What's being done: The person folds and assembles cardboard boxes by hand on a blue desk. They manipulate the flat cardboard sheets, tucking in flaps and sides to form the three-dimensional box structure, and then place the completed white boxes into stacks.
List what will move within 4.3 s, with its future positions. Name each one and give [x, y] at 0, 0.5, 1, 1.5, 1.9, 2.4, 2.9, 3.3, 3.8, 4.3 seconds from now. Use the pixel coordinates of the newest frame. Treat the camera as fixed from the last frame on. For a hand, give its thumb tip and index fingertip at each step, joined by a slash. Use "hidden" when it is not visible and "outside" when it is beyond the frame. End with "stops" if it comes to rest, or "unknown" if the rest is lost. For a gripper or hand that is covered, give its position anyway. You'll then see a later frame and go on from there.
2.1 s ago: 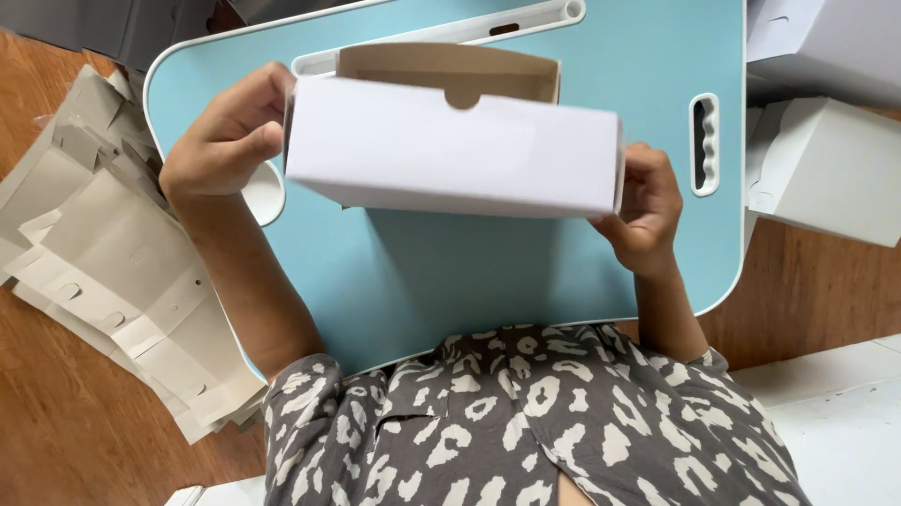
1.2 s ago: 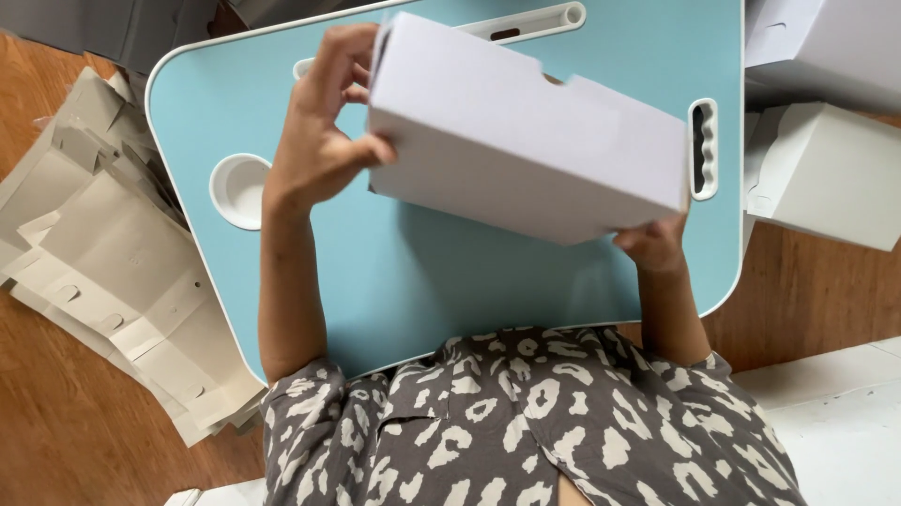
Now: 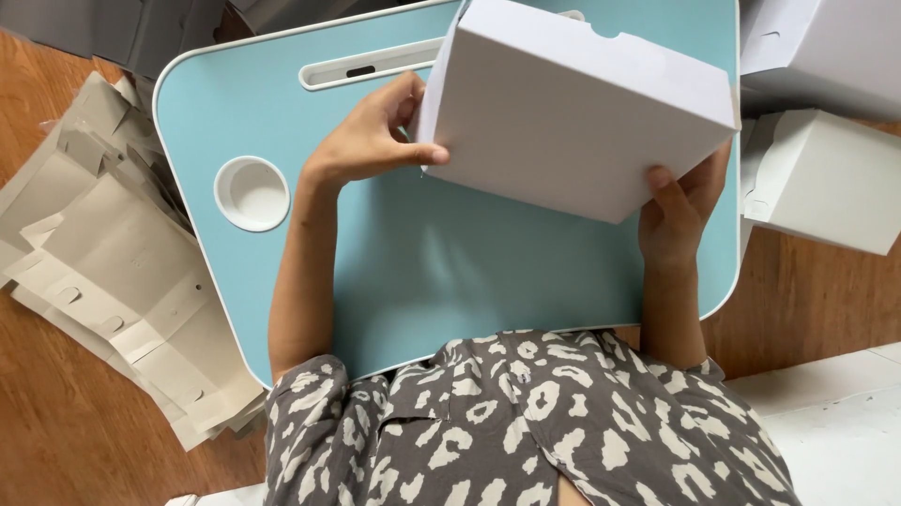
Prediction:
white cardboard box: [570, 112] [564, 118] [507, 161] [474, 168] [469, 163] [465, 163] [466, 146] [467, 117] [494, 159] [468, 193]
left hand: [449, 156]/[421, 120] [446, 130]/[429, 93] [435, 121]/[429, 71] [385, 153]/[372, 105] [377, 134]/[350, 77] [459, 152]/[434, 77] [470, 155]/[448, 70] [455, 54]/[426, 45] [460, 90]/[421, 70] [407, 110]/[414, 97]
right hand: [654, 166]/[694, 105] [649, 165]/[672, 105] [592, 166]/[615, 102] [555, 150]/[567, 74] [542, 133]/[557, 55] [471, 162]/[475, 73] [463, 156]/[479, 69] [463, 68]/[484, 19] [473, 134]/[463, 71] [439, 157]/[388, 99]

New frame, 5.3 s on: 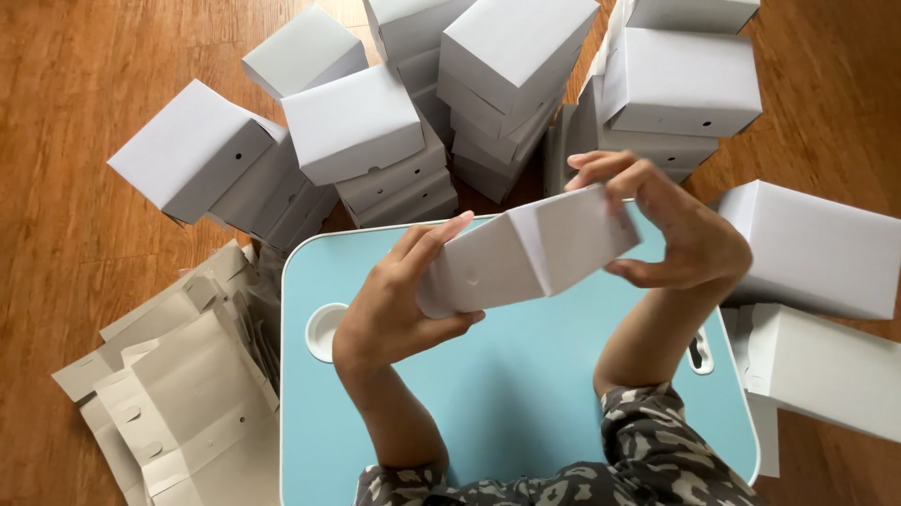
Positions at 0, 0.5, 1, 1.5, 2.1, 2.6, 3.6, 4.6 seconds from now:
white cardboard box: [528, 253] [508, 268] [529, 219] [530, 173] [595, 167] [784, 197] outside [733, 11]
left hand: [478, 317]/[468, 216] [493, 292]/[478, 207] [438, 238]/[388, 172] [434, 212]/[351, 135] [491, 205]/[459, 178] [641, 211]/[610, 166] [704, 39]/outside [647, 44]/[631, 26]
right hand: [608, 260]/[606, 212] [536, 271]/[503, 223] [608, 214]/[597, 163] [654, 167]/[717, 78] [718, 165]/[744, 130] [855, 293]/outside [895, 10]/outside [800, 34]/[864, 7]

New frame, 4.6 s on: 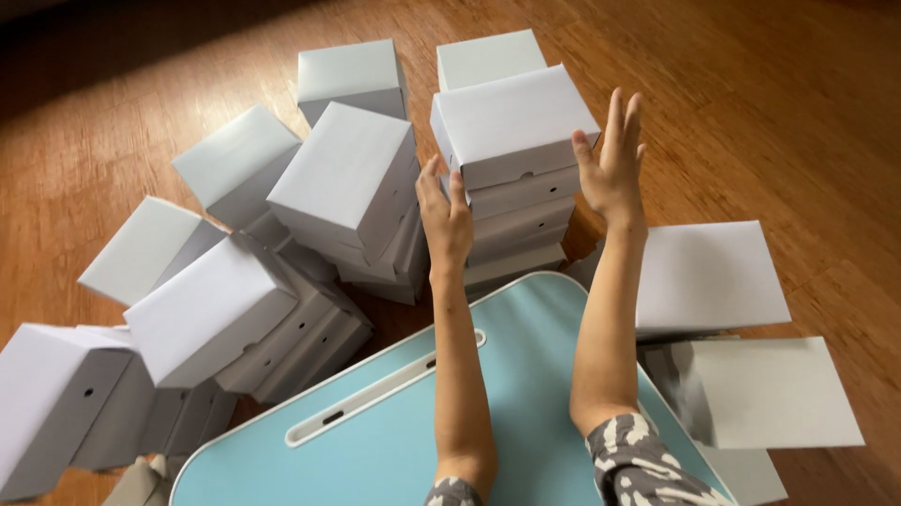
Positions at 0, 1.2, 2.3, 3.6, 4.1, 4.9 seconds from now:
white cardboard box: [514, 124] hidden hidden hidden [486, 178] [486, 178]
flat cardboard box blank: outside outside outside hidden outside [342, 497]
left hand: [452, 174]/[437, 156] outside outside outside outside [249, 441]/[266, 423]
right hand: [576, 129]/[621, 88] outside outside outside [134, 499]/[56, 425] [456, 306]/[444, 286]

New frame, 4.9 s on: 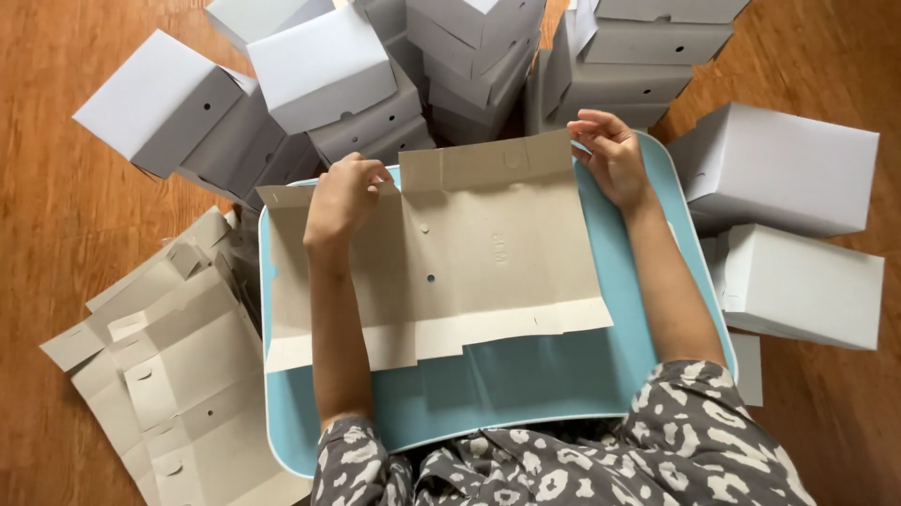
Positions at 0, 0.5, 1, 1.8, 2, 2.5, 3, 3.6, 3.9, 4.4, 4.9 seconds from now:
flat cardboard box blank: [439, 260] [439, 258] [434, 266] [427, 259] [429, 260] [452, 275] [454, 284] [455, 281] [455, 282] [452, 284] [453, 289]
left hand: [369, 192]/[387, 183] [372, 194]/[380, 193] [498, 246]/[493, 181] [560, 247]/[539, 203] [560, 256]/[546, 206] [584, 290]/[589, 238] [590, 302]/[595, 256] [590, 297]/[596, 251] [591, 298]/[592, 255] [583, 296]/[580, 281] [583, 318]/[598, 309]
right hand: [585, 136]/[582, 112] [540, 165]/[552, 107] [543, 181]/[533, 183] [517, 176]/[518, 120] [512, 180]/[510, 114] [517, 181]/[504, 201] [500, 202]/[494, 228] [501, 221]/[494, 220] [499, 224]/[490, 215] [482, 230]/[460, 203] [460, 263]/[436, 226]

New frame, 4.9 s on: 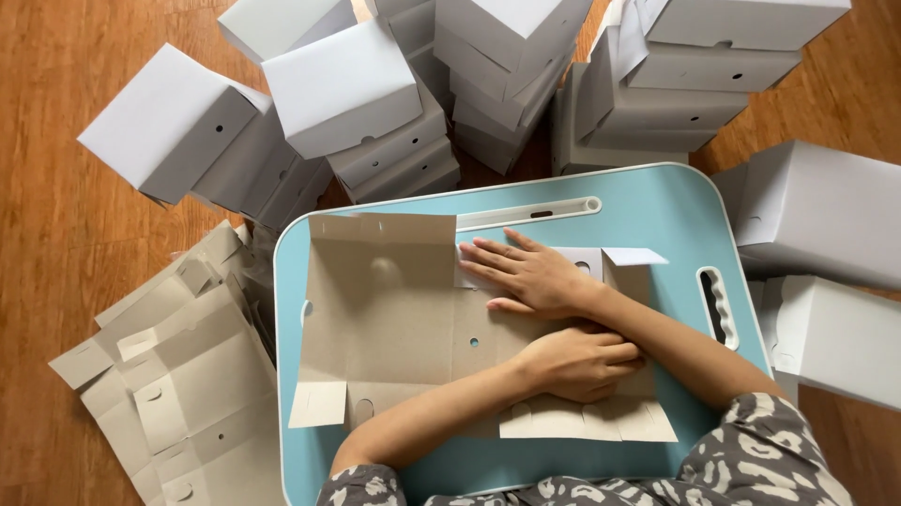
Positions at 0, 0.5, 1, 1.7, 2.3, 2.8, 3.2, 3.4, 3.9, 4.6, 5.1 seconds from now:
flat cardboard box blank: [476, 329] [481, 331] [507, 337] [530, 338] [532, 339] [538, 332] [541, 339] [539, 338] [548, 314] [529, 320] [534, 322]
left hand: [620, 375]/[636, 366] [630, 392]/[657, 378] [656, 404]/[686, 386] [678, 419]/[682, 408] [667, 411]/[668, 400] [577, 373]/[581, 365] [629, 390]/[629, 384] [642, 391]/[638, 386] [605, 389]/[644, 383] [449, 359]/[403, 304] [454, 339]/[437, 266]
right hand: [487, 307]/[461, 266] [468, 273]/[464, 205] [494, 264]/[469, 233] [442, 299]/[429, 239] [375, 301]/[356, 247] [389, 424]/[345, 400] [388, 344]/[355, 362] [408, 344]/[370, 370] [391, 311]/[362, 269] [374, 252]/[371, 204] [424, 194]/[401, 180]

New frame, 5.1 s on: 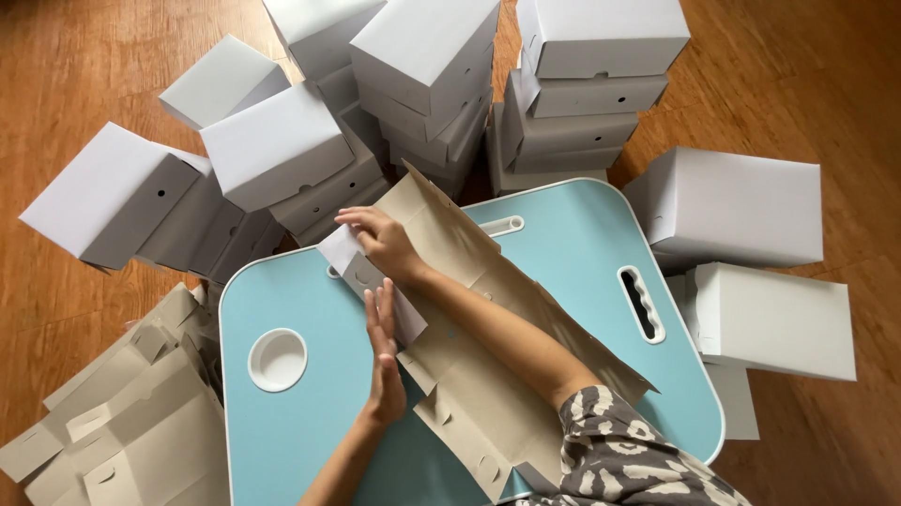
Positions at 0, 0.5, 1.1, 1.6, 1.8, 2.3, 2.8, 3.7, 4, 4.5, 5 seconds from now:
flat cardboard box blank: [472, 337] [469, 328] [468, 329] [468, 327] [466, 326] [467, 323] [472, 321] [472, 324] [474, 323] [476, 326] [449, 312]
left hand: [381, 357]/[367, 293] [428, 339]/[431, 270] [429, 305]/[427, 264] [424, 296]/[403, 248] [373, 297]/[381, 262] [409, 372]/[370, 316] [492, 359]/[461, 295] [546, 445]/[523, 373] [562, 470]/[544, 402] [572, 479]/[579, 436] [589, 411]/[578, 382]
right hand: [360, 232]/[337, 221] [384, 189]/[363, 183] [385, 185]/[362, 182] [385, 184]/[362, 182] [382, 184]/[359, 183] [381, 185]/[360, 185] [380, 187]/[358, 187] [378, 187]/[356, 189] [378, 191]/[355, 190] [344, 245]/[333, 248] [283, 358]/[273, 346]

